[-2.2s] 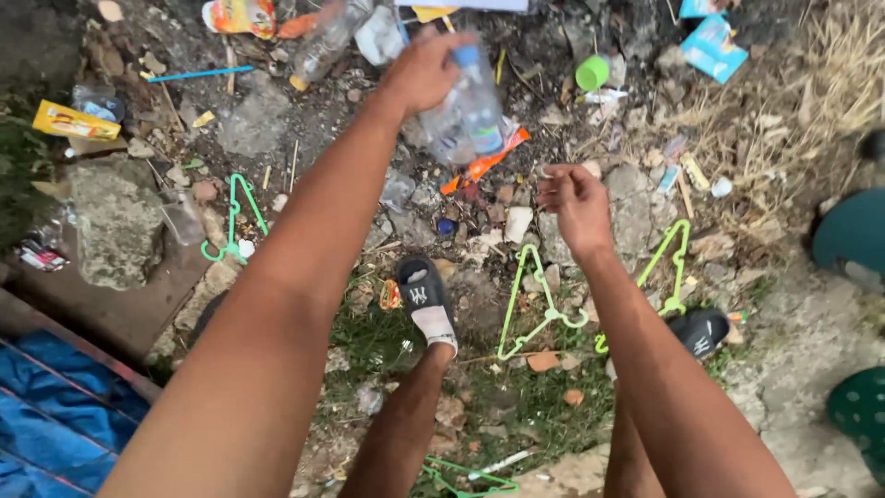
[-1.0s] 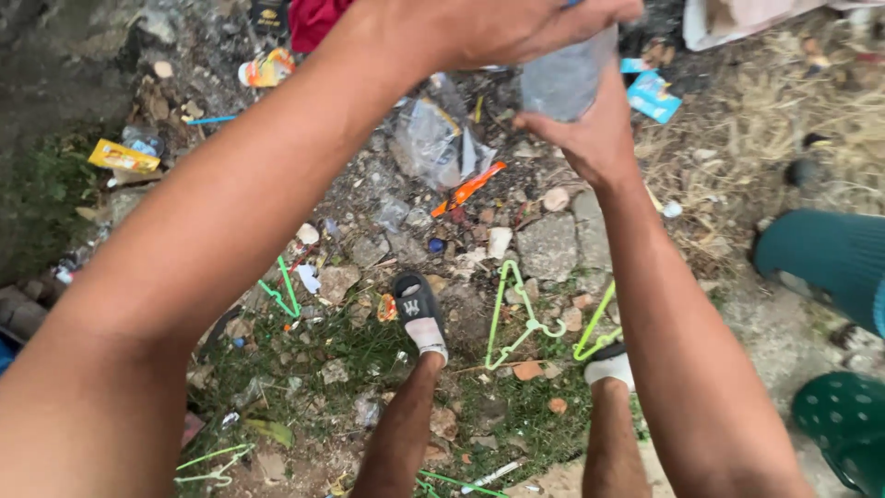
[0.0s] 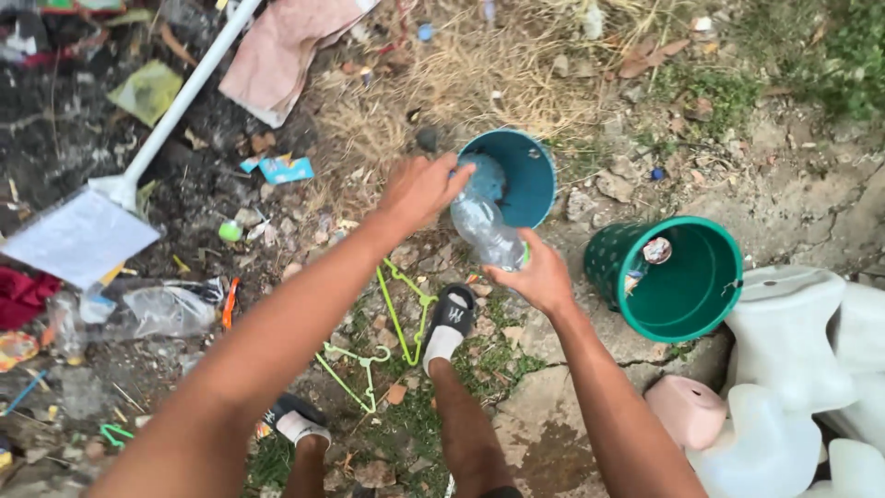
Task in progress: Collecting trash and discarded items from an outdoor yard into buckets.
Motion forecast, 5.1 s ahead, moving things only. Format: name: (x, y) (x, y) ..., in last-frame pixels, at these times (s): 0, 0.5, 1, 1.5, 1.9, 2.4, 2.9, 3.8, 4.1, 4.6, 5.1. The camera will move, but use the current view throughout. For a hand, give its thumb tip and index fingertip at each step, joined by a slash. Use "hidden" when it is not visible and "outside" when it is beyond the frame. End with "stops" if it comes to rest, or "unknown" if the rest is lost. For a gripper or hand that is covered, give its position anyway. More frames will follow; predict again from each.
clear plastic water bottle: (487, 230) (546, 256) (552, 249) (579, 237) (595, 234) (609, 216) (577, 192) (573, 217) (619, 265) (657, 256) (657, 256)
light blue bottle cap: hidden hidden hidden (437, 193) (430, 193) (436, 192) (478, 152) (565, 129) (627, 165) (653, 229) (674, 279)
left hand: (474, 175)/(455, 172) (460, 173)/(446, 186) (437, 199)/(413, 200) (463, 191)/(449, 195) (453, 200)/(440, 200) (457, 200)/(446, 191) (498, 167)/(491, 152) (641, 116)/(640, 104) (739, 155)/(748, 141) (526, 195)/(522, 180) (412, 279)/(401, 271)
right hand: (486, 273)/(504, 232) (562, 266)/(594, 244) (557, 236)/(584, 232) (585, 234)/(612, 223) (608, 247)/(645, 228) (628, 250)/(673, 207) (622, 245)/(648, 180) (652, 258)/(655, 220) (781, 294)/(690, 274) (697, 279)/(682, 286) (487, 226)/(489, 228)

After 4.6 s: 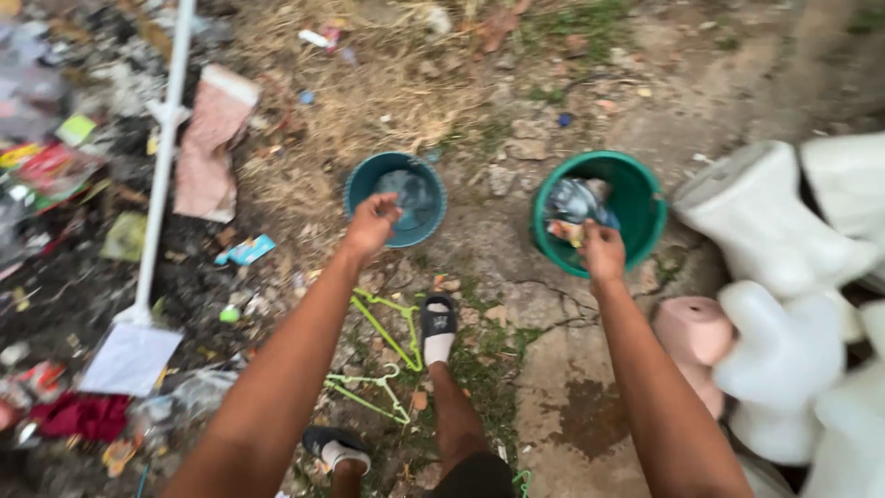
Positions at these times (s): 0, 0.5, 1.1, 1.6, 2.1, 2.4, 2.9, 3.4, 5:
light blue bottle cap: (516, 196) (571, 227) hidden hidden hidden hidden hidden hidden hidden
teal ribbed plastic bucket: (396, 198) (396, 198) (399, 107) (387, 47) outside outside outside stops
left hand: (399, 211)/(397, 198) (351, 310)/(345, 306) (335, 269)/(333, 259) (290, 211)/(287, 198) (301, 117)/(273, 27) (228, 30)/outside (208, 40)/(206, 32) (211, 15)/(215, 13) unknown
right hand: (585, 220)/(588, 229) (403, 241)/(409, 241) (398, 186)/(401, 179) (383, 150)/(389, 142) (236, 39)/(247, 29) outside outside outside outside

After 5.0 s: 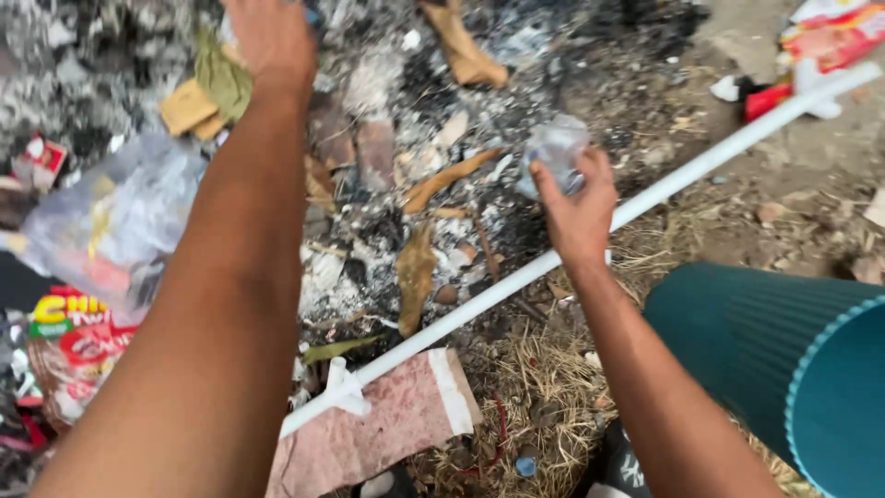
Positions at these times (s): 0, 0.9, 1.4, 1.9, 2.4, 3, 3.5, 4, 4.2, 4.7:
teal ribbed plastic bucket: (781, 367) (781, 367) (781, 367) (781, 367) (781, 367) outside outside hidden hidden hidden
clear plastic cup with printed lid: (556, 152) outside outside hidden hidden hidden hidden hidden hidden hidden
right hand: (539, 168)/(561, 160) outside outside outside outside outside unknown

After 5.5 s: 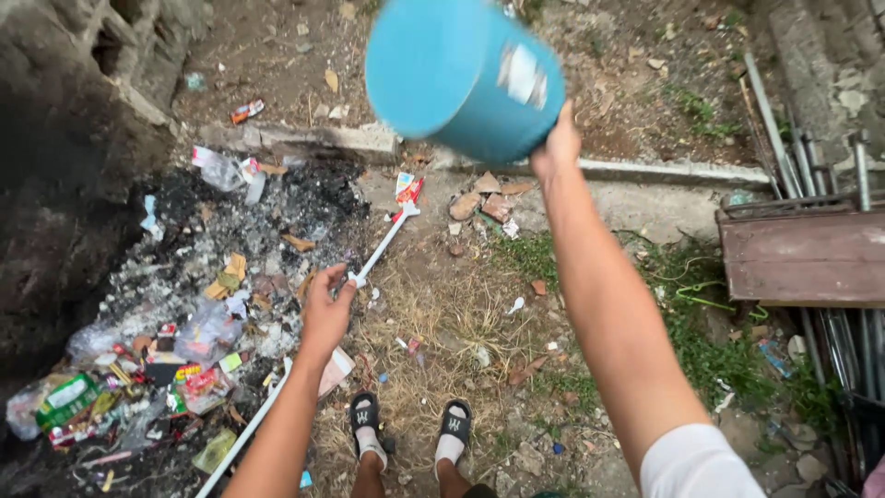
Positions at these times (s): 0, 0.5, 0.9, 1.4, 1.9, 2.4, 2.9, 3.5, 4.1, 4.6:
teal ribbed plastic bucket: (465, 76) (486, 276) (480, 359) outside outside outside outside outside outside outside
left hand: (352, 281)/(344, 266) (399, 259)/(395, 233) (439, 320)/(443, 324) outside outside outside outside outside outside outside
right hand: (571, 98)/(542, 91) (506, 238)/(501, 241) (441, 393)/(460, 401) outside outside outside outside outside outside outside

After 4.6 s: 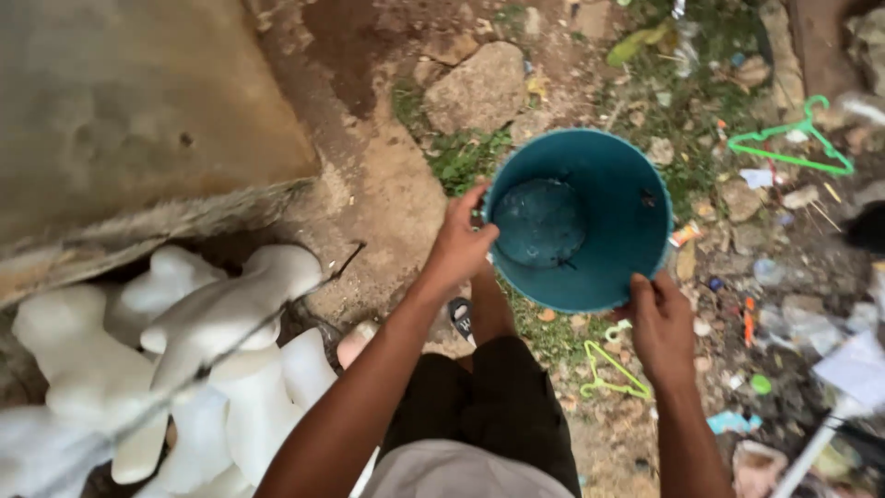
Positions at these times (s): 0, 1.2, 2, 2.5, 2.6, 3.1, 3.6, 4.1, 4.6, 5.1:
teal ribbed plastic bucket: (577, 220) outside outside hidden hidden hidden hidden hidden hidden hidden
left hand: (490, 225)/(485, 178) outside outside unknown
right hand: (638, 275)/(624, 273) outside unknown

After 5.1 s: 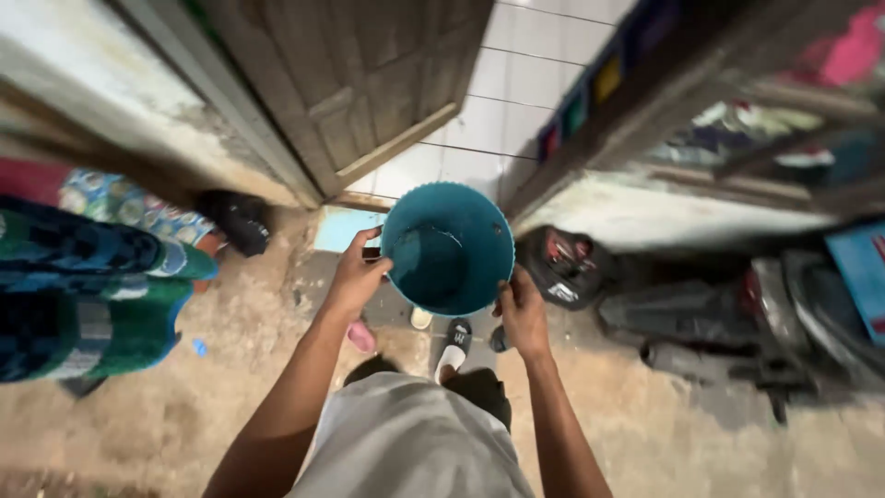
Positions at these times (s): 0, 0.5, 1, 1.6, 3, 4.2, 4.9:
teal ribbed plastic bucket: (447, 249) (440, 214) (438, 183) (477, 125) outside outside outside
left hand: (390, 264)/(383, 232) (389, 232)/(373, 207) (348, 205)/(349, 203) (304, 177)/(307, 175) outside outside outside
right hand: (503, 284)/(503, 265) (494, 235)/(491, 224) (488, 203)/(483, 210) (521, 156)/(517, 159) (582, 19)/(576, 27) outside outside

